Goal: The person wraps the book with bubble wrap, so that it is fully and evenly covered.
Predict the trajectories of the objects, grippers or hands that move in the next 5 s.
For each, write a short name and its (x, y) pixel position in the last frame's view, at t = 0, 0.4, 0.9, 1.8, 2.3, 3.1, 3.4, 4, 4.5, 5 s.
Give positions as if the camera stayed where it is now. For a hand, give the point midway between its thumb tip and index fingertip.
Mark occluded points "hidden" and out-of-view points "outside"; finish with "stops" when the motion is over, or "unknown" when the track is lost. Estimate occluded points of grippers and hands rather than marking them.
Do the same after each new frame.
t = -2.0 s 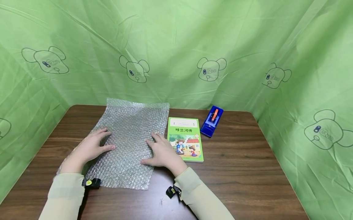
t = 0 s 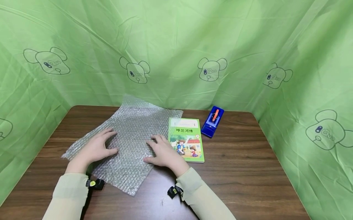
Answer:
right hand: (143, 151) (143, 151) (143, 151) (145, 151) (145, 150) (153, 143) (168, 139) (195, 135) (196, 138) (192, 141)

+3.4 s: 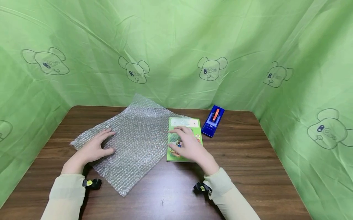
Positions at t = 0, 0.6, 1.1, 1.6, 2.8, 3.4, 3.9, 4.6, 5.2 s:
green illustrated book: (185, 139) (185, 139) (185, 139) (185, 139) (184, 139) (184, 139) (184, 138) (186, 139) (196, 135)
right hand: (168, 139) (195, 135) (196, 138) (192, 140) (194, 144) (194, 141) (195, 137) (196, 134) (206, 126)

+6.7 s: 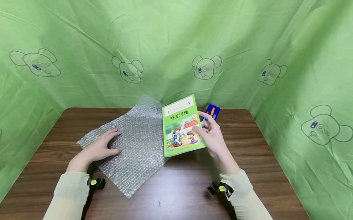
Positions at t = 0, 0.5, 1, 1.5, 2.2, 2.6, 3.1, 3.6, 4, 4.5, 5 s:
clear bubble wrap sheet: (138, 141) (142, 140) (141, 140) (141, 140) (146, 139) stops
green illustrated book: (182, 126) (165, 120) (155, 122) (149, 130) (152, 130) (153, 131) (153, 134) (148, 136) (149, 137) stops
left hand: (119, 142) (123, 141) (123, 140) (124, 141) (129, 141) stops
right hand: (195, 119) (178, 115) (167, 117) (160, 124) (163, 125) (164, 127) (165, 131) (161, 136) stops

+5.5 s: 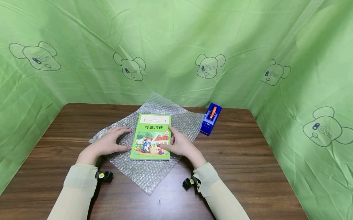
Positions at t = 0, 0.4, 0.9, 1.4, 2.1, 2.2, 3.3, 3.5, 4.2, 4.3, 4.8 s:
left hand: (129, 140) (130, 140) (130, 141) (130, 141) (131, 141) (131, 141) (133, 144) (134, 144) (137, 149) (140, 158) (146, 169)
right hand: (163, 136) (167, 136) (168, 137) (167, 137) (164, 143) stops

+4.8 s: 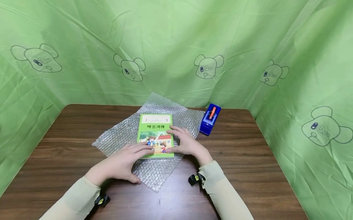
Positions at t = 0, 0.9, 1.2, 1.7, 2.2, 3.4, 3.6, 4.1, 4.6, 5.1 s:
left hand: (145, 169) (151, 165) (150, 158) (148, 149) (147, 149) (150, 144) (152, 146) (154, 151) stops
right hand: (165, 142) (165, 142) (165, 142) (167, 142) (168, 142) (167, 144) (167, 145) (166, 145) (166, 144) (166, 152)

